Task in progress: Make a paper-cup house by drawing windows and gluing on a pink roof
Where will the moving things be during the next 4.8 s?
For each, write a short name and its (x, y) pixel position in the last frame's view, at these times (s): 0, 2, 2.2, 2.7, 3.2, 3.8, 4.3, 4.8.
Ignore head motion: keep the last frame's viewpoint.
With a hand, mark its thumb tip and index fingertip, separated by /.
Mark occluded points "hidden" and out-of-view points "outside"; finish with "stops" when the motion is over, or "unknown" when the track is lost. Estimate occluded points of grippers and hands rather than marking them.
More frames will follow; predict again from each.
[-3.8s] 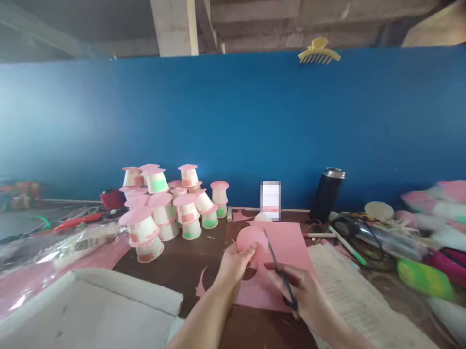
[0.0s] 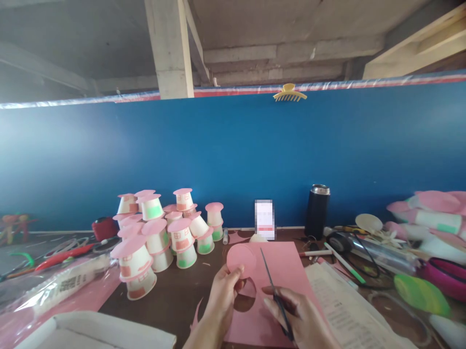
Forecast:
pink paper circle: (242, 260) (247, 259) (247, 259) (251, 262) stops
black-handled scissors: (275, 293) hidden (270, 308) stops

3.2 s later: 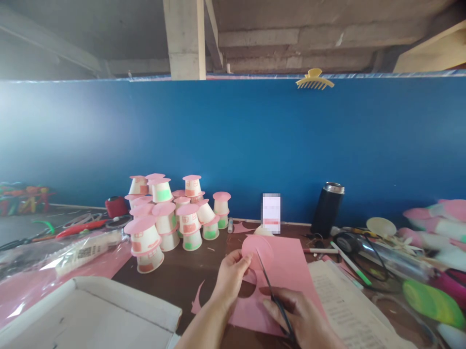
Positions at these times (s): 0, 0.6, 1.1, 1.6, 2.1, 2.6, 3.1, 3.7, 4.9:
pink paper circle: (258, 252) (257, 252) (256, 252) (256, 254) (256, 252) (249, 249) (261, 256) (276, 274) (276, 277)
left hand: (252, 252)/(251, 263) (252, 252)/(252, 262) (252, 252)/(250, 263) (252, 252)/(249, 264) (252, 253)/(250, 263) (247, 249)/(243, 258) (253, 255)/(252, 256) (271, 270)/(271, 278) (272, 278)/(265, 291)
right hand: (263, 299)/(259, 288) (261, 300)/(257, 291) (262, 299)/(258, 292) (262, 298)/(258, 293) (262, 300)/(258, 295) (261, 304)/(260, 296) (269, 301)/(288, 306) (275, 299)/(271, 296) unknown

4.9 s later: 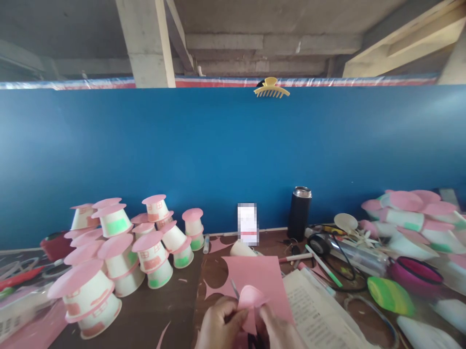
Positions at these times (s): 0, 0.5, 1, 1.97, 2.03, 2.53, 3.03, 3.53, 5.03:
pink paper circle: (252, 304) (253, 304) (246, 298) (240, 299) (240, 300) (241, 302) (242, 302) (243, 304) (247, 324)
black-handled scissors: hidden (250, 333) (254, 325) (303, 311) stops
left hand: (247, 307)/(241, 325) (246, 305)/(239, 324) (239, 297)/(238, 312) (234, 300)/(230, 316) (234, 300)/(231, 316) (236, 299)/(232, 316) (235, 300)/(232, 317) (237, 301)/(233, 317) (245, 312)/(235, 322)

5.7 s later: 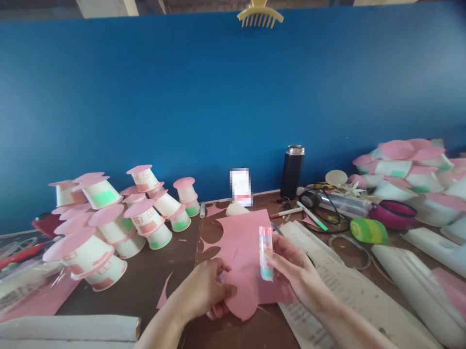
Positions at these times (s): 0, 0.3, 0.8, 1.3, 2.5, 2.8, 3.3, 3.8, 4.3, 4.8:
pink paper circle: (241, 296) (238, 312) (238, 316) stops
pink glue stick: (266, 252) (262, 259) (261, 256) (257, 258) (261, 263) (258, 266) (262, 276) stops
small teal glue stick cap: (267, 274) (264, 283) (261, 279) (258, 283) (259, 287) (258, 293) (258, 304) (258, 308) stops
left hand: (235, 289)/(234, 275) (233, 292)/(228, 270) (245, 264)/(245, 270) (258, 276)/(255, 261) (254, 263)/(256, 276) (261, 281)/(256, 271) (267, 293)/(262, 283) (266, 297)/(263, 300) (267, 296)/(263, 300) (270, 294)/(268, 296)
right hand: (266, 249)/(261, 247) (261, 255)/(257, 256) (261, 252)/(256, 252) (255, 257)/(253, 253) (259, 252)/(261, 266) (254, 262)/(253, 261) (264, 245)/(265, 262) (261, 249)/(255, 259) (261, 253)/(263, 265) (261, 253)/(265, 263)

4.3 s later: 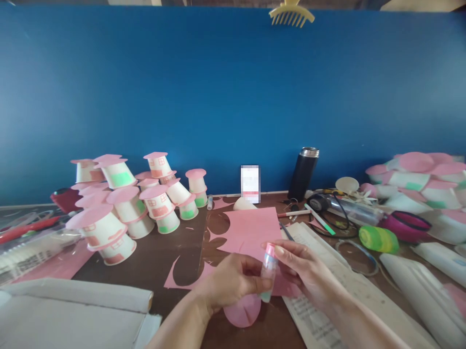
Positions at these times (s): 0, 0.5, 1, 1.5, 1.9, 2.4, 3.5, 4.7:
pink glue stick: (269, 269) (270, 269) (270, 270) (272, 272) (272, 273) (272, 272) (273, 274) (271, 254)
small teal glue stick cap: (265, 296) (266, 297) (267, 299) (268, 304) (269, 306) (269, 303) (270, 308) (239, 305)
left hand: (276, 286)/(271, 290) (280, 284)/(276, 286) (281, 286)/(275, 292) (278, 286)/(282, 288) (277, 289)/(282, 290) (276, 285)/(281, 287) (279, 287)/(283, 289) (264, 267)/(263, 271)
right hand: (271, 246)/(271, 258) (271, 245)/(274, 256) (272, 247)/(272, 256) (278, 243)/(269, 248) (273, 248)/(276, 258) (275, 245)/(275, 256) (275, 243)/(274, 256) (270, 248)/(267, 252)

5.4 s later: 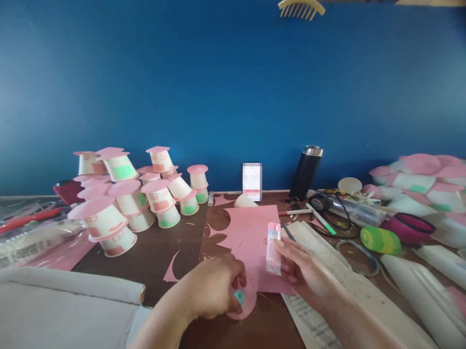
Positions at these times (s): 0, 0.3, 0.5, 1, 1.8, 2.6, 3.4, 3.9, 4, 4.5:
pink paper circle: (240, 298) (240, 298) (240, 298) (247, 283) (240, 280) (241, 286) (252, 312) stops
pink glue stick: (274, 249) (274, 250) (274, 250) (277, 251) (267, 275) (266, 276) (285, 237) (283, 239) (281, 239) (278, 239)
small teal glue stick cap: (240, 297) (240, 297) (240, 296) (248, 280) (241, 273) (238, 246) (259, 262) (264, 261) (263, 259) (267, 264)
left hand: (239, 317)/(244, 290) (235, 312)/(243, 291) (234, 306)/(242, 292) (249, 288)/(248, 275) (244, 280)/(242, 269) (242, 248)/(237, 244) (263, 264)/(256, 257) (266, 263)/(258, 256) (266, 260)/(260, 254) (271, 265)/(259, 252)
right hand: (274, 241)/(270, 246) (274, 242)/(270, 246) (275, 242)/(270, 248) (278, 240)/(270, 246) (267, 267)/(254, 262) (262, 265)/(257, 269) (284, 228)/(277, 233) (284, 230)/(279, 234) (283, 230)/(279, 233) (280, 233)/(278, 238)

